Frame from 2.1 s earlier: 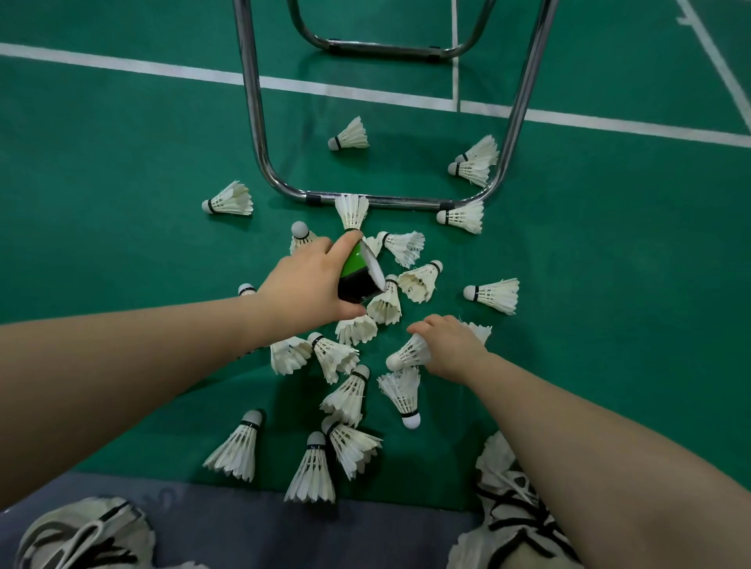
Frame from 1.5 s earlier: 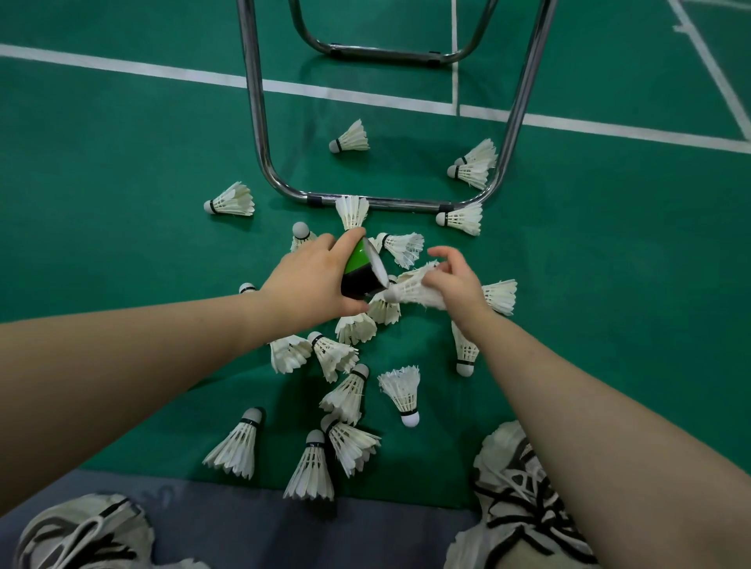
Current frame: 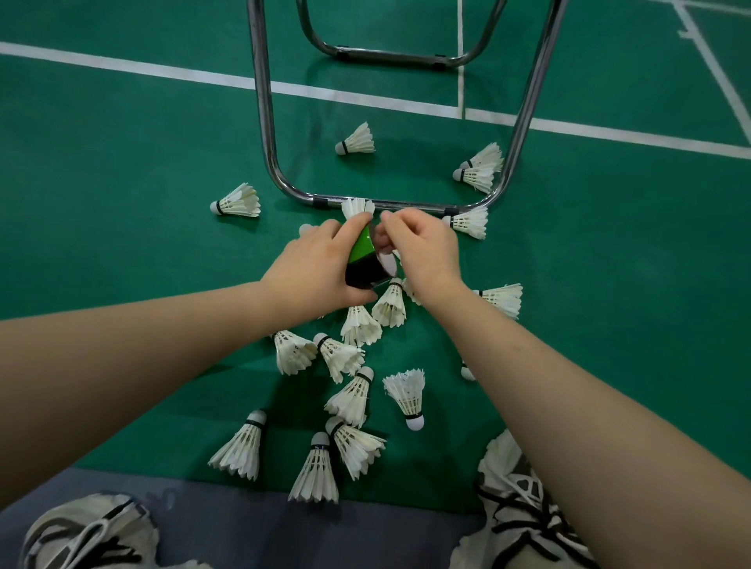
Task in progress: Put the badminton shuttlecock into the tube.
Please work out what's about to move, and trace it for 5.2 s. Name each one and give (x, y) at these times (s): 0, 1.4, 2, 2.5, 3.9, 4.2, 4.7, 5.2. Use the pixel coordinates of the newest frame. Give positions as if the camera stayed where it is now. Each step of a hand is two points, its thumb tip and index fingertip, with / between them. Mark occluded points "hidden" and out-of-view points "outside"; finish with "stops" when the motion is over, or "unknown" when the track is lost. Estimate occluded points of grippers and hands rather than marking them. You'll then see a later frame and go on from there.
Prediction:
black and green shuttlecock tube: (358, 258) (349, 255) (325, 251) (268, 287) (249, 253) (244, 260) (223, 263) (228, 268)
white feather shuttlecock: (407, 397) (417, 216) (366, 219) hidden hidden hidden hidden hidden
white feather shuttlecock: (407, 250) (407, 250) (407, 250) (407, 250) (414, 246) (406, 256) (407, 251) (390, 183)
left hand: (378, 295)/(368, 210) (373, 284)/(355, 202) (372, 276)/(345, 194) (355, 280)/(338, 211) (343, 231)/(316, 171) (349, 241)/(322, 178) (345, 232)/(317, 169) (347, 238)/(317, 173)
right hand: (383, 214)/(375, 238) (410, 183)/(417, 182) (424, 165)/(382, 204) (299, 238)/(306, 240) (408, 237)/(420, 227) (407, 254)/(416, 228) (388, 252)/(394, 248) (381, 182)/(391, 164)

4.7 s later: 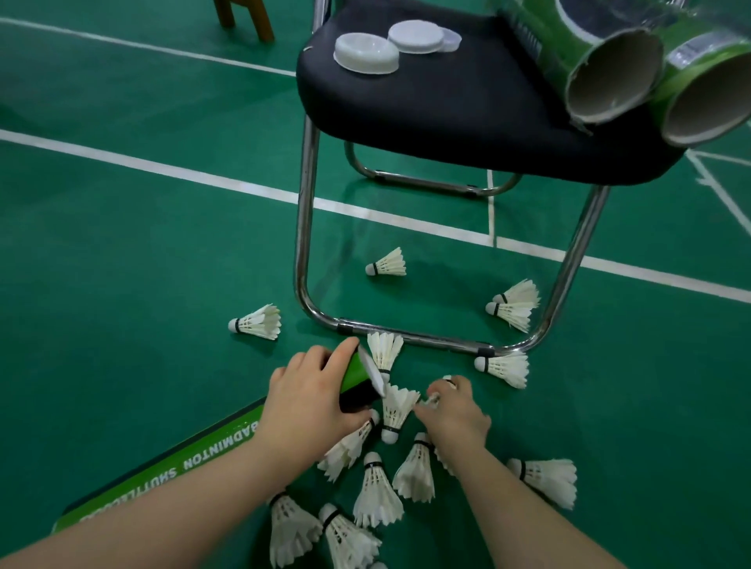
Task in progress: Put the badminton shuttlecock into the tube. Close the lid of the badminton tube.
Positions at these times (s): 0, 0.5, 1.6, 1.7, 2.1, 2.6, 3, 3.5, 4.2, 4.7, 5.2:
black and green shuttlecock tube: (229, 436) (234, 445) (291, 430) (296, 436) (284, 473) (281, 469) (273, 463) (165, 449) (242, 403) (258, 355) (261, 278)
white feather shuttlecock: (438, 395) (431, 340) hidden hidden hidden hidden hidden hidden hidden hidden hidden
left hand: (377, 399)/(353, 323) (380, 409)/(353, 329) (377, 435)/(361, 349) (382, 440)/(367, 353) (402, 472)/(393, 386) (422, 488)/(410, 367) (427, 423)/(394, 268) (289, 362)/(224, 253) (298, 288)/(219, 214) (318, 266)/(243, 176) (332, 182)/(251, 89)
right hand: (417, 400)/(424, 393) (423, 344)/(434, 323) (339, 394)/(335, 406) (343, 402)/(337, 413) (347, 421)/(343, 435) (475, 349)/(431, 413) (417, 335)/(427, 321) (278, 307)/(274, 271) (275, 240)/(268, 209) (284, 216)/(289, 184) (274, 96)/(304, 94)

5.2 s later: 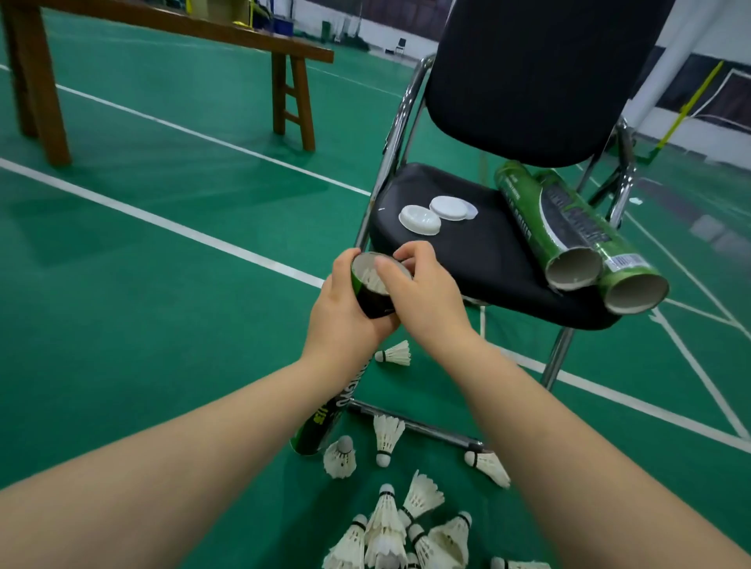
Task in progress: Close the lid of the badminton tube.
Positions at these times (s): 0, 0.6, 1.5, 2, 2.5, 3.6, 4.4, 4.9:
black and green shuttlecock tube: (343, 364) (351, 340) (322, 383) (306, 444) (315, 450) (311, 442) (315, 437) (317, 437)
white plastic tube lid: (419, 219) (411, 213) (366, 272) (325, 338) (318, 352) (326, 343) stops
left hand: (402, 309)/(360, 247) (406, 290)/(362, 232) (378, 326)/(332, 262) (347, 374)/(306, 308) (343, 384)/(301, 321) (364, 392)/(316, 321) (305, 321)/(311, 301) (314, 330)/(329, 314)
right hand: (379, 258)/(391, 254) (390, 211)/(411, 189) (335, 262)/(362, 236) (297, 348)/(327, 320) (299, 361)/(319, 349) (367, 334)/(349, 312) (339, 319)/(323, 328) (345, 322)/(332, 328)

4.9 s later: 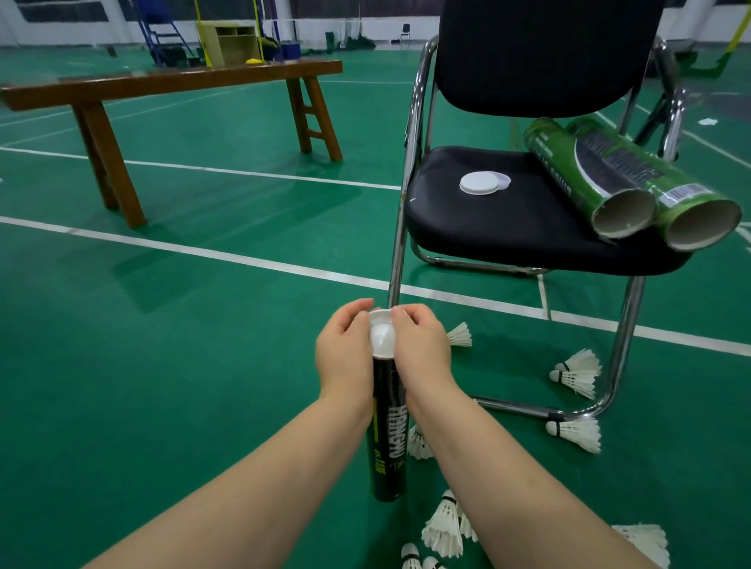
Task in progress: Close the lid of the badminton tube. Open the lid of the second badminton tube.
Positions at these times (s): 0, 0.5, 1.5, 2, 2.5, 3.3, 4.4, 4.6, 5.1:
black and green shuttlecock tube: (388, 413) (386, 417) (397, 218) (536, 140) (546, 171) (559, 169) (546, 178) stops
green shuttlecock tube: (584, 175) (584, 175) (584, 175) (584, 175) (584, 175) (600, 162) (275, 327) (244, 408) (280, 384)
white plastic tube lid: (383, 333) (380, 332) (447, 254) (552, 208) (560, 234) (592, 225) (575, 226) stops
left hand: (368, 320)/(379, 303) (368, 312)/(384, 312) (493, 272)/(470, 183) (572, 235)/(574, 124) (571, 253)/(584, 161) (625, 247)/(623, 157) (322, 392)/(335, 302) (293, 482)/(298, 383) (328, 425)/(315, 371)
right hand: (395, 308)/(384, 315) (388, 307)/(373, 313) (421, 306)/(445, 200) (542, 219)/(557, 131) (565, 232)/(560, 177) (625, 232)/(628, 189) (303, 427)/(310, 325) (261, 485)/(268, 388) (307, 404)/(326, 352)

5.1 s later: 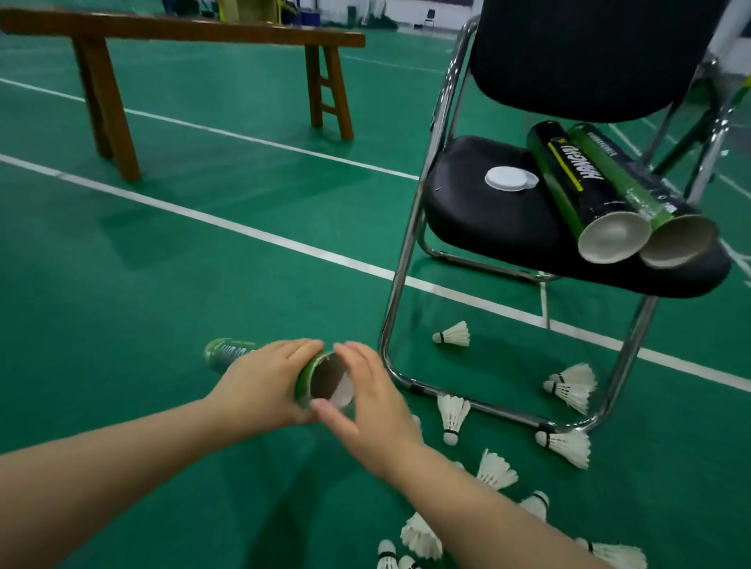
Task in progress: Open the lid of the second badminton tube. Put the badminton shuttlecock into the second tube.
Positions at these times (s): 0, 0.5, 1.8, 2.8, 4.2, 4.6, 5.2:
green shuttlecock tube: (276, 367) (263, 332) (290, 362) (307, 368) (305, 364) (300, 373) (309, 378)
white feather shuttlecock: (346, 378) (349, 380) (363, 357) hidden hidden hidden hidden
white feather shuttlecock: (410, 442) (410, 442) (410, 442) (410, 442) (425, 389) (397, 359) hidden
left hand: (325, 418)/(316, 358) (319, 358)/(301, 315) (358, 369)/(351, 313) (396, 380)/(373, 334) (381, 392)/(365, 341) (393, 383)/(370, 340) (383, 399)/(376, 355)
right hand: (308, 395)/(331, 340) (342, 381)/(358, 340) (338, 368)/(359, 302) (396, 347)/(388, 338) (410, 400)/(428, 371) (405, 378)/(386, 329) (368, 406)/(372, 407)

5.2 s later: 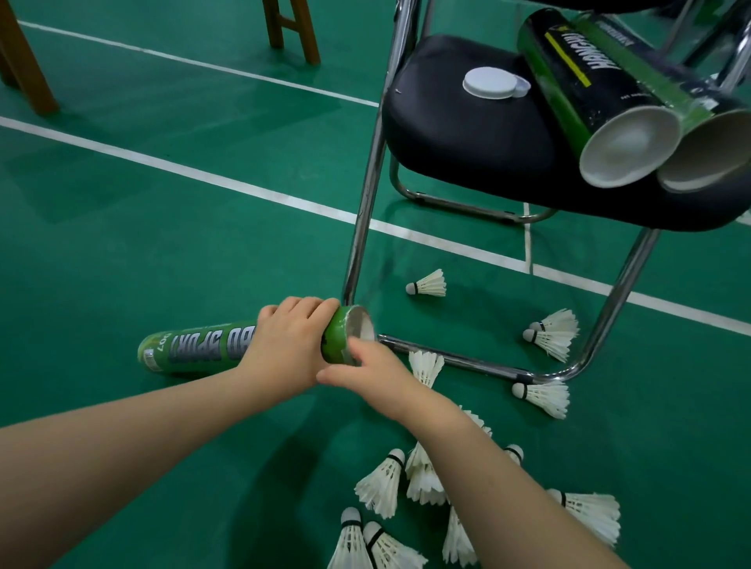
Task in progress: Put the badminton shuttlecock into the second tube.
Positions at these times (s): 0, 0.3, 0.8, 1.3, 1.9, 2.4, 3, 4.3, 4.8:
green shuttlecock tube: (249, 344) (273, 335) (288, 305) (299, 294) (294, 291) (301, 317) (303, 325) (373, 322) (366, 322)
white feather shuttlecock: (428, 284) (428, 284) (428, 284) (428, 284) (425, 274) (418, 276) (412, 272) hidden hidden
white feather shuttlecock: (548, 341) (548, 341) (548, 341) (548, 341) (548, 341) (548, 341) (548, 341) (550, 338) (529, 305)
left hand: (340, 365)/(332, 312) (378, 353)/(357, 298) (391, 305)/(364, 256) (395, 292)/(366, 247) (388, 286)/(359, 243) (410, 314)/(379, 268) (414, 310)/(374, 261) (473, 326)/(445, 281) (468, 327)/(439, 277)
right hand: (314, 377)/(325, 375) (410, 308)/(408, 302) (438, 297)/(442, 289) (413, 286)/(453, 263) (431, 262)/(430, 267) (423, 254)/(414, 282) (408, 303)/(395, 297) (549, 341)/(543, 333) (522, 318)/(523, 295)

